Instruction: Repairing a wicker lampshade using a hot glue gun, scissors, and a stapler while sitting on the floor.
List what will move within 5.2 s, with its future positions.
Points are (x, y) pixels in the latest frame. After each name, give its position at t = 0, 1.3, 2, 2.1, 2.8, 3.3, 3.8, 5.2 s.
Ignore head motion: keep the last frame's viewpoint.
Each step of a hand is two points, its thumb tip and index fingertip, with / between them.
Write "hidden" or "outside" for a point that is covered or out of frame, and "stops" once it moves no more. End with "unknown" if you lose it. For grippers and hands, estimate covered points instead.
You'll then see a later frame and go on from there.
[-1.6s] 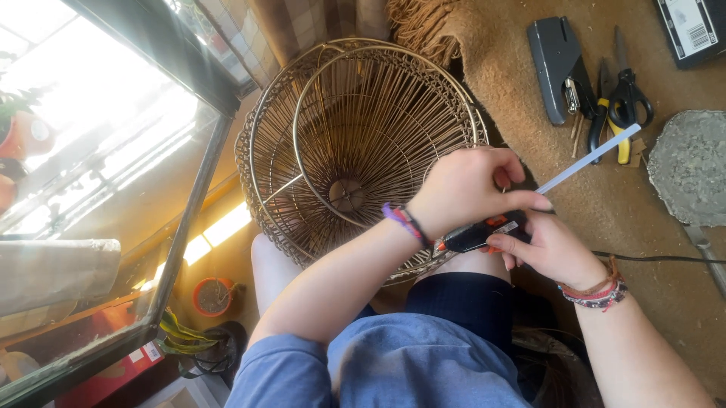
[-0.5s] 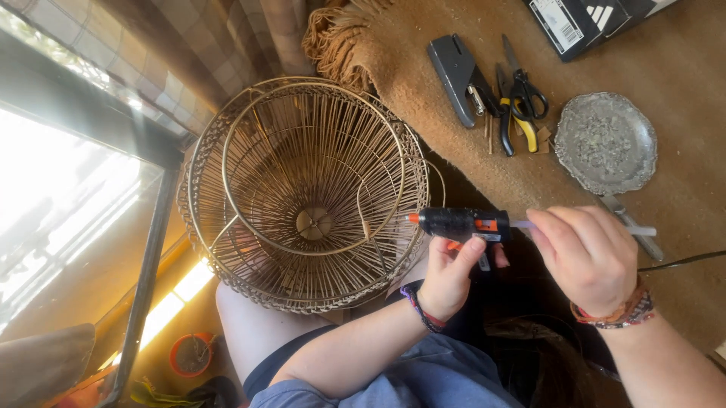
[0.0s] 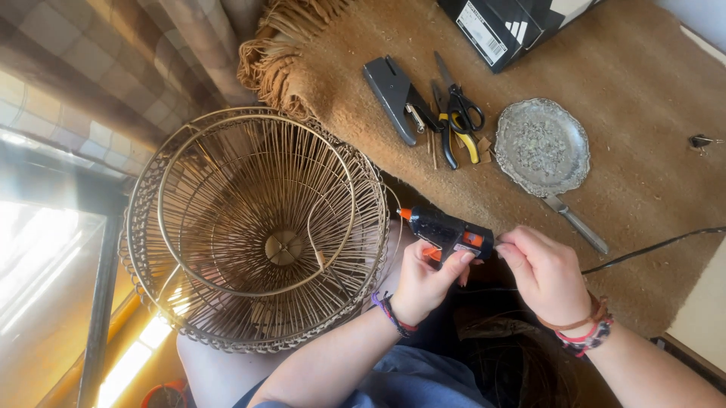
black and orange hot glue gun: (451, 235) (452, 195) (372, 219) (371, 218) (366, 224) stops
thin wicker strand: (398, 206) (398, 206) (369, 183) (365, 184) (370, 178) stops
left hand: (467, 257)/(470, 253) (425, 278)/(414, 228) (317, 246)/(320, 250) (315, 244)/(318, 248) (320, 239)/(323, 242) stops
right hand: (503, 249)/(501, 248) (457, 230)/(441, 210) (386, 232)/(380, 218) (385, 232)/(379, 219) (377, 238)/(371, 219) (368, 238)/(369, 215) (368, 239)/(371, 213) (368, 238)/(374, 207)

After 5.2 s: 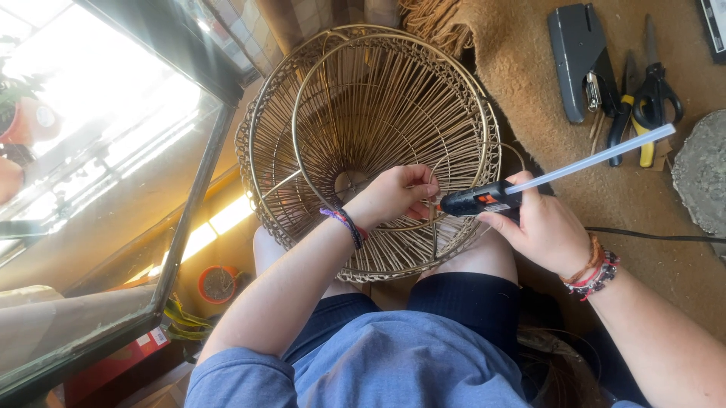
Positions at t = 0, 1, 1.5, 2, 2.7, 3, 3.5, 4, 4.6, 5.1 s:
black and orange hot glue gun: (483, 201) (476, 210) (482, 205) (482, 202) (480, 200) (479, 201) (481, 201) (488, 202) (489, 207) (725, 165)
thin wicker strand: (518, 156) (513, 155) (515, 157) (518, 155) (522, 156) (524, 157) (524, 156) (527, 159) (525, 161) (555, 208)
left hand: (431, 192)/(434, 196) (430, 186)/(432, 189) (430, 188)/(433, 190) (430, 185)/(434, 192) (431, 188)/(434, 191) (431, 188)/(436, 191) (431, 189)/(435, 191) (432, 186)/(432, 191) (431, 186)/(432, 189) (441, 205)/(444, 202)
right hand: (486, 217)/(507, 188) (482, 224)/(501, 198) (487, 222)/(509, 195) (490, 221)/(507, 191) (489, 219)/(507, 191) (486, 218)/(507, 189) (487, 220)/(507, 185) (486, 216)/(510, 191) (484, 222)/(505, 197) (684, 176)/(720, 168)

